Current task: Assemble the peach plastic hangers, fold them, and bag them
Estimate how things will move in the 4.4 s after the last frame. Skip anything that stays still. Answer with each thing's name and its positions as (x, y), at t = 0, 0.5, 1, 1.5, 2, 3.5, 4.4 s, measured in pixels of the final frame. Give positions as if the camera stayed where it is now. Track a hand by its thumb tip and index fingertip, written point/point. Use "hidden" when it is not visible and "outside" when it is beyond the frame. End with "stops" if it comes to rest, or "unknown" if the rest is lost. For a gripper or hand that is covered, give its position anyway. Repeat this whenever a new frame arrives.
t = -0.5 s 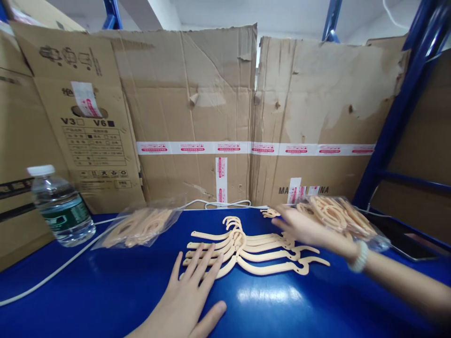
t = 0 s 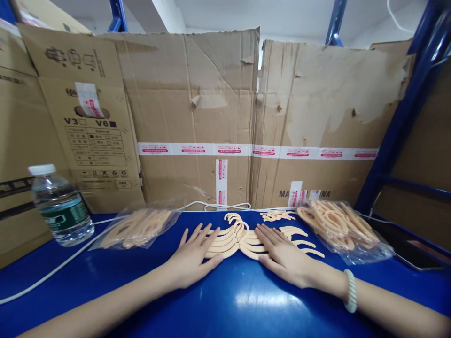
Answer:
peach plastic hanger: (239, 244) (241, 235) (240, 236) (240, 236) (240, 236) (239, 231) (241, 227)
peach plastic hanger: (240, 238) (242, 231) stops
peach plastic hanger: (241, 234) (243, 226) (238, 223) stops
peach plastic hanger: (240, 229) (241, 222) (237, 220) stops
peach hanger end piece: hidden hidden hidden hidden (291, 204) (203, 255) (185, 248)
left hand: (224, 255)/(220, 229) (223, 248)/(224, 222) (216, 319)/(242, 301) (218, 319)/(244, 303) (217, 320)/(243, 303) (213, 255)/(192, 262) (205, 248)/(205, 247)
right hand: (258, 257)/(253, 231) (266, 234)/(258, 216) (299, 223)/(281, 217) (296, 222)/(279, 217) (296, 211)/(282, 204) (247, 279)/(239, 237) (259, 244)/(261, 250)

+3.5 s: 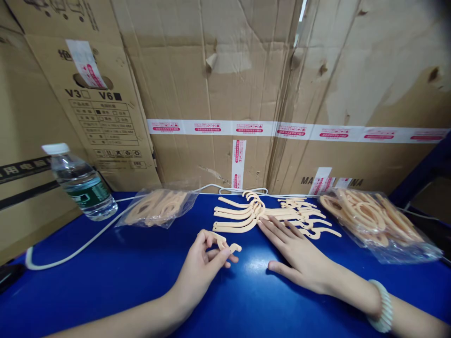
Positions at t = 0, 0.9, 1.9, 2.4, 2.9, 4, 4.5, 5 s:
peach plastic hanger: (257, 219) (260, 215) (281, 241) (277, 222) (269, 244) (265, 237) stops
peach hanger end piece: (223, 243) (204, 234) (207, 234) (198, 235) (206, 264) (199, 243) stops
left hand: (235, 246)/(212, 250) (225, 237)/(224, 234) (228, 238)/(219, 244) (223, 232)/(215, 238) (256, 336)/(266, 326) (254, 314)/(261, 296) (260, 325)/(269, 322) (259, 321)/(266, 324)
right hand: (266, 266)/(258, 225) (281, 235)/(282, 240) (300, 242)/(290, 240) (298, 246)/(289, 238) (294, 258)/(286, 263) unknown

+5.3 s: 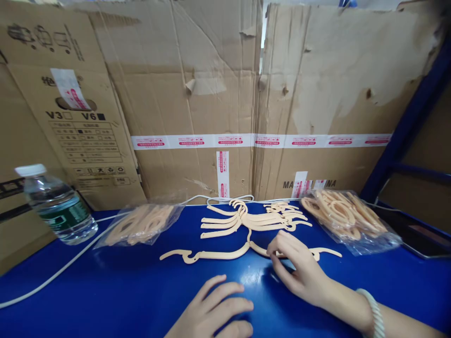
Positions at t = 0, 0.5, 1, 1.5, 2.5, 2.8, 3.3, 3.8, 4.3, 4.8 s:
left hand: (244, 328)/(247, 330) (244, 327)/(246, 329) (245, 328)/(246, 331) (244, 326)/(245, 332) (237, 332)/(244, 328) (236, 326)/(244, 320) (232, 330)/(248, 318) (234, 327)/(248, 314) (232, 322)/(246, 312) (228, 313)/(246, 302)
right hand: (275, 253)/(270, 258) (272, 258)/(268, 264) (275, 254)/(270, 261) (274, 252)/(271, 259) (279, 251)/(277, 259) (282, 242)/(277, 249) (275, 203)/(276, 203) (271, 207)/(272, 205) (273, 205)/(275, 206) (282, 205)/(282, 207)

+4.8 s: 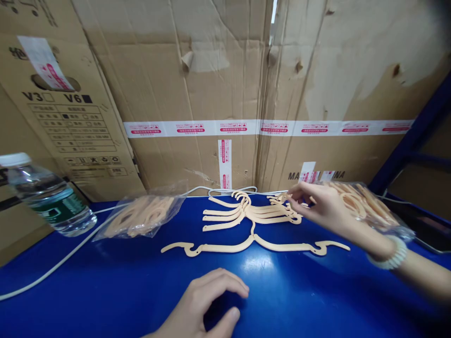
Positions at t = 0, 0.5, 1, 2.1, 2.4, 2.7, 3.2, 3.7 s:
peach plastic hanger: (245, 214) (245, 214) (244, 214) (288, 227) (289, 245) (287, 247) (277, 244) (272, 215)
peach hanger end piece: (285, 197) (231, 266) (218, 262) (189, 242) (193, 245) (195, 248) (185, 247) (188, 245)
left hand: (233, 311)/(252, 302) (236, 284)/(229, 281) (235, 279)/(214, 271) (212, 247)/(207, 250) (212, 251)/(206, 260) (215, 256)/(209, 265) (210, 250)/(197, 260) (243, 306)/(242, 299)
right hand: (289, 198)/(290, 200) (259, 295)/(240, 294) (271, 220)/(268, 221) (307, 239)/(304, 234) (311, 241)/(305, 242) (312, 244)/(305, 244) (304, 256)/(299, 255) (297, 244)/(294, 243)

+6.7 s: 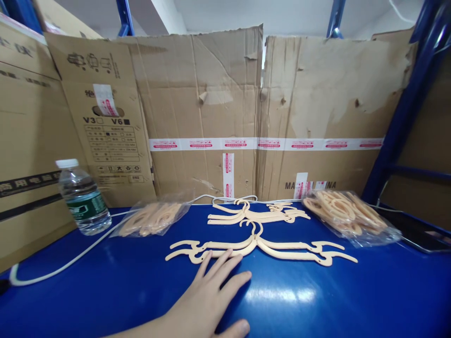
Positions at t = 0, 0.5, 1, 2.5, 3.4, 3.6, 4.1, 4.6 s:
peach plastic hanger: (245, 214) (245, 214) (245, 214) (245, 214) (245, 214) (246, 215) (248, 210) (265, 212)
peach hanger end piece: hidden hidden hidden (277, 193) (229, 264) (225, 260) (217, 256) (188, 233)
left hand: (242, 326)/(251, 277) (241, 323)/(251, 279) (241, 317)/(254, 277) (244, 330)/(262, 290) (242, 265)/(238, 278) (238, 260)/(236, 273) (240, 265)/(231, 270) (214, 239)/(207, 244)

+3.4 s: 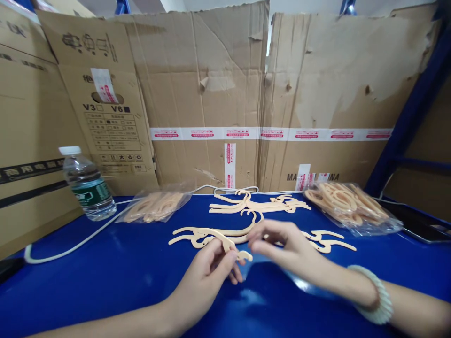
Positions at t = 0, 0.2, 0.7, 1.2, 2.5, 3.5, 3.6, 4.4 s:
peach plastic hanger: (247, 205) (247, 205) (248, 200) (265, 201) (272, 230) (265, 225) (265, 221) (258, 231)
peach hanger end piece: (230, 247) (226, 243) (218, 240) (189, 218) (194, 228) (183, 230) (183, 231) (193, 244)
left hand: (242, 248)/(238, 261) (238, 243)/(237, 256) (240, 249)/(232, 253) (215, 223)/(208, 229) (216, 237)/(209, 242) (213, 234)/(200, 239) (213, 233)/(200, 238) (228, 312)/(246, 274)
right hand: (252, 237)/(250, 239) (271, 210)/(265, 206) (270, 207)/(271, 209) (286, 214)/(282, 212) (296, 230)/(289, 230) (292, 238)/(284, 235) (291, 236)/(284, 233) (291, 244)/(293, 251)

